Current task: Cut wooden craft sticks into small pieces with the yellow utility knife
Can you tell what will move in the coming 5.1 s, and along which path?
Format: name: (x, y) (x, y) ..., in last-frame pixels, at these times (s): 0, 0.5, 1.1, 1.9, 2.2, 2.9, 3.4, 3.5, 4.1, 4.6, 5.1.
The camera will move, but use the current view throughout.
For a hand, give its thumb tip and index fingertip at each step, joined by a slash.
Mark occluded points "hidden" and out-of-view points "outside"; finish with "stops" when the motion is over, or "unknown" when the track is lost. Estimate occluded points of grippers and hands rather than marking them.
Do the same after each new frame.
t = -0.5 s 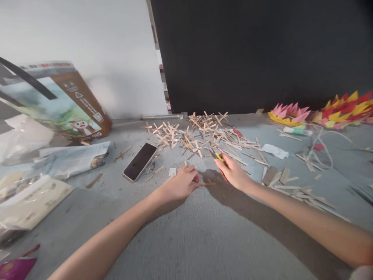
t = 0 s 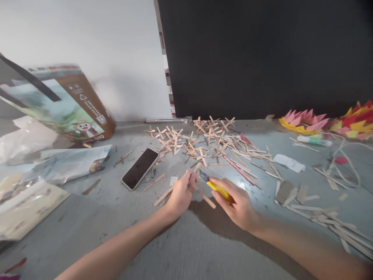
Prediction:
yellow utility knife: (217, 189) (211, 192) (209, 191) (209, 191) (209, 189) (207, 187) (205, 185) stops
left hand: (194, 175)/(195, 185) (194, 180)/(198, 181) (194, 181)/(193, 190) (194, 182)/(193, 191) (194, 180)/(197, 187) (188, 182)/(193, 181) (191, 177)/(192, 175) stops
right hand: (215, 194)/(208, 181) (214, 197)/(204, 182) (215, 199)/(205, 182) (215, 198)/(205, 183) (214, 195)/(204, 185) (205, 190)/(204, 189) (209, 191)/(201, 182) (208, 192)/(200, 182) (209, 193)/(202, 180) (210, 192)/(202, 180) (210, 196)/(201, 176)

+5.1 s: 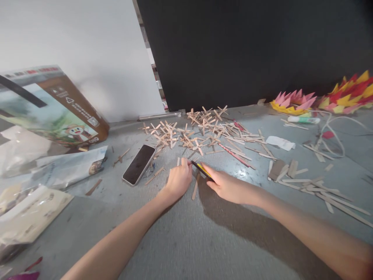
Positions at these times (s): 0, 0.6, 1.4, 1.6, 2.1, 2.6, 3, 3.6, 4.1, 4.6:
left hand: (189, 166)/(188, 166) (189, 166)/(188, 165) (188, 165)/(188, 165) (188, 165)/(188, 165) (189, 166)/(189, 166) (190, 166)/(189, 165) (189, 166)/(189, 165) (187, 161)/(187, 163) stops
right hand: (208, 181)/(198, 164) (208, 176)/(200, 163) (207, 177)/(200, 166) (208, 177)/(200, 165) (204, 177)/(197, 166) (205, 179)/(198, 167) (206, 180)/(198, 168) (211, 177)/(204, 160) (209, 181)/(197, 168) (209, 182)/(198, 168)

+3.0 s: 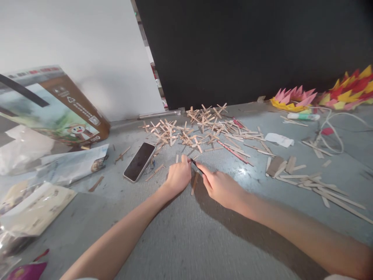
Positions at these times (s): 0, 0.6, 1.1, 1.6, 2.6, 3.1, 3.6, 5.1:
yellow utility knife: (201, 169) (208, 163) (201, 169) (201, 170) (204, 168) (210, 165) (210, 167) (209, 169)
wooden craft stick: (190, 154) (188, 155) (187, 152) (189, 152) (195, 157) (197, 157) (199, 159) (199, 163)
left hand: (188, 163)/(188, 162) (186, 158)/(186, 160) (183, 155)/(184, 158) (184, 157)/(183, 159) (192, 162)/(190, 161) (194, 161)/(193, 163) (196, 162)/(196, 166) (201, 170)/(201, 171)
right hand: (205, 177)/(197, 164) (209, 173)/(203, 156) (207, 176)/(196, 164) (207, 178)/(196, 164) (213, 172)/(201, 161) (216, 166)/(206, 161) (210, 169)/(204, 162) (212, 167)/(202, 163)

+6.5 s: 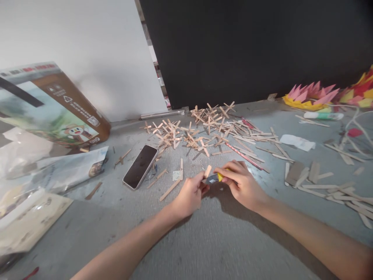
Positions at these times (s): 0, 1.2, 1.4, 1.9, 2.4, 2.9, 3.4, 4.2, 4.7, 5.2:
yellow utility knife: (220, 177) (219, 176) (220, 175) (219, 176) (220, 176) (219, 176) (220, 175) (230, 171) (235, 171) (237, 171)
wooden craft stick: (207, 173) (206, 171) (207, 169) (206, 170) (208, 170) (206, 171) (208, 170) (198, 163) stops
left hand: (209, 187)/(206, 189) (210, 186)/(208, 187) (210, 183)/(206, 186) (212, 183)/(206, 187) (210, 186)/(206, 188) (213, 185)/(206, 189) (211, 183)/(205, 189) (201, 169)/(204, 177) (201, 170)/(197, 172) (200, 170)/(197, 173)
right hand: (224, 175)/(212, 173) (224, 174)/(210, 170) (223, 173)/(210, 171) (223, 174)/(210, 170) (222, 174)/(209, 172) (223, 173)/(210, 171) (224, 174)/(209, 171) (231, 170)/(222, 171) (237, 169)/(226, 168) (239, 168)/(228, 167)

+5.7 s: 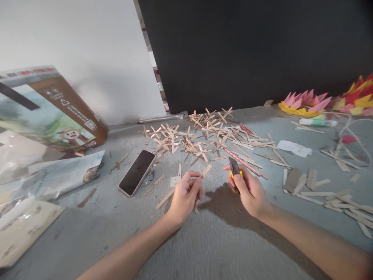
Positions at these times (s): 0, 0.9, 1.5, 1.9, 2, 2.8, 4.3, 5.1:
yellow utility knife: (237, 173) (234, 178) (232, 173) (234, 174) (230, 176) (221, 180) stops
wooden craft stick: (205, 172) (215, 185) (206, 184) (203, 180) (202, 179) (203, 182) (203, 180) (199, 176)
left hand: (202, 177)/(201, 180) (213, 192)/(216, 190) (212, 186)/(202, 165) (209, 183)/(200, 167) (208, 181)/(199, 165) (208, 183)/(200, 166) (206, 181)/(201, 162) (204, 181)/(213, 175)
right hand: (235, 176)/(225, 172) (221, 178)/(221, 181) (229, 176)/(224, 169) (232, 176)/(224, 170) (230, 178)/(218, 169) (232, 183)/(213, 177) (223, 179)/(212, 176) (221, 180)/(212, 175)

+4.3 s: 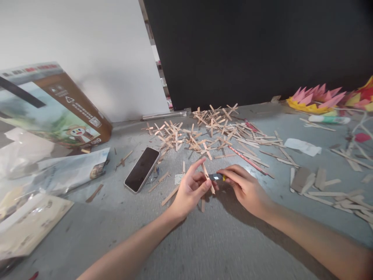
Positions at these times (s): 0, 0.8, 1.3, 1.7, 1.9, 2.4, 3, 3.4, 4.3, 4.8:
yellow utility knife: (224, 178) (223, 178) (222, 178) (229, 177) (223, 183) (222, 187) stops
wooden craft stick: (208, 178) (204, 174) (197, 170) (198, 172) (201, 173) stops
left hand: (212, 180)/(205, 160) (210, 179)/(218, 173) (200, 170)/(208, 172) (203, 171)/(203, 176) (209, 176)/(206, 171) (210, 177)/(205, 167) (211, 180)/(206, 173) (210, 179)/(205, 172) stops
right hand: (229, 178)/(217, 174) (226, 178)/(217, 173) (226, 180)/(216, 174) (227, 181)/(221, 174) (221, 188)/(216, 188) (220, 190)/(215, 191) (219, 191)/(218, 200) (217, 189)/(221, 202) stops

